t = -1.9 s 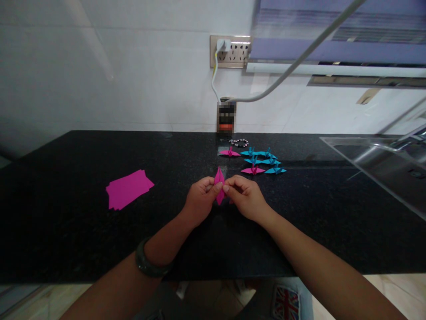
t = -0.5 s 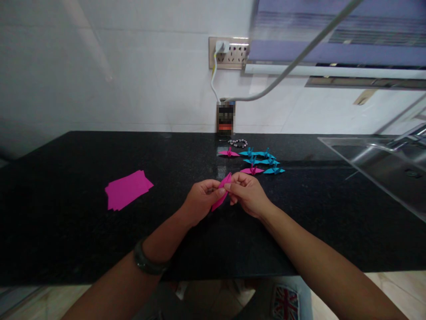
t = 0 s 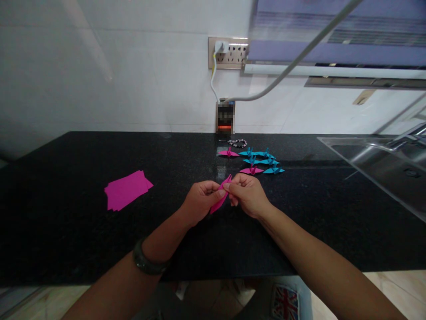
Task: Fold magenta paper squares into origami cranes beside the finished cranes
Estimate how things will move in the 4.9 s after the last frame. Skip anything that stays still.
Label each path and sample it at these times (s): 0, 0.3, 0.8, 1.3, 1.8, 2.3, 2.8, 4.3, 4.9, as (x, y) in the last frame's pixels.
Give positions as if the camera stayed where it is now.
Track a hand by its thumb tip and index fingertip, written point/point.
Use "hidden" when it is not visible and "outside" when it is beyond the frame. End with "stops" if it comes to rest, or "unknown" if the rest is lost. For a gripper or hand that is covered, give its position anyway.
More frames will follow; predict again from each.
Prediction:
magenta origami crane: (221, 195) (222, 195) (223, 197) (223, 198) (217, 183) (216, 185) (215, 184) (221, 187) (223, 189)
left hand: (227, 192)/(225, 196) (228, 193)/(225, 196) (229, 195)/(227, 200) (229, 195)/(227, 199) (220, 182)/(219, 183) (219, 184)/(218, 191) (215, 179)/(215, 190) (220, 186)/(221, 183) (222, 193)/(223, 186)
right hand: (225, 184)/(233, 190) (224, 187)/(225, 188) (225, 182)/(232, 191) (229, 179)/(231, 187) (218, 191)/(221, 199) (217, 192)/(219, 202) (216, 193)/(219, 202) (225, 192)/(223, 184) (225, 189)/(225, 190)

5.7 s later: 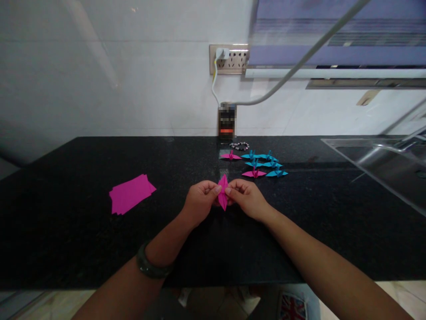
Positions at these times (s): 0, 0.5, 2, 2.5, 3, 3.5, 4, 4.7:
left hand: (223, 187)/(222, 192) (221, 188)/(217, 181) (223, 188)/(221, 195) (220, 185)/(220, 193) (212, 178)/(211, 188) (217, 183)/(225, 186) (222, 186)/(221, 183) (221, 192)/(224, 188)
right hand: (225, 190)/(226, 194) (224, 188)/(225, 193) (219, 199)/(224, 206) (217, 197)/(219, 204) (225, 187)/(222, 203) (227, 190)/(221, 198) (227, 187)/(233, 193) (230, 194)/(223, 193)

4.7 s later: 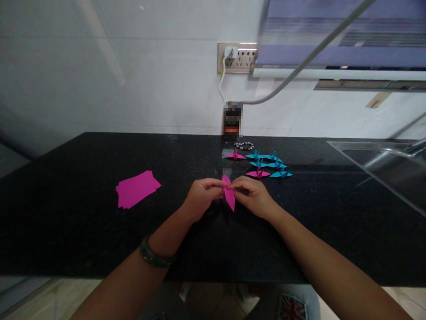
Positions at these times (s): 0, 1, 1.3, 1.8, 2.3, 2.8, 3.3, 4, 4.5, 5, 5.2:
magenta origami crane: (229, 192) (228, 183) (228, 183) (225, 188) (224, 189) (222, 191) (226, 188) (228, 183) (230, 187) (228, 184) (229, 182)
left hand: (226, 190)/(228, 186) (229, 190)/(225, 189) (230, 190)/(221, 179) (229, 187)/(225, 193) (225, 183)/(225, 190) (223, 181)/(223, 191) (228, 187)/(223, 184) (226, 191)/(228, 189) stops
right hand: (234, 193)/(228, 191) (230, 188)/(230, 190) (229, 188)/(232, 176) (225, 198)/(227, 186) (225, 197)/(227, 202) (228, 194)/(224, 198) (229, 192)/(228, 197) (232, 190)/(229, 192) (235, 190)/(227, 183) (233, 189)/(229, 186) (233, 189)/(230, 189)

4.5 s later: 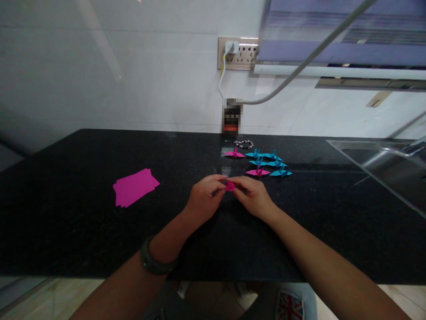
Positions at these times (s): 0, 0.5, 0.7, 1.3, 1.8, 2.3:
left hand: (223, 190)/(229, 189) (225, 189)/(228, 188) (225, 188)/(227, 187) (228, 188)/(228, 180) stops

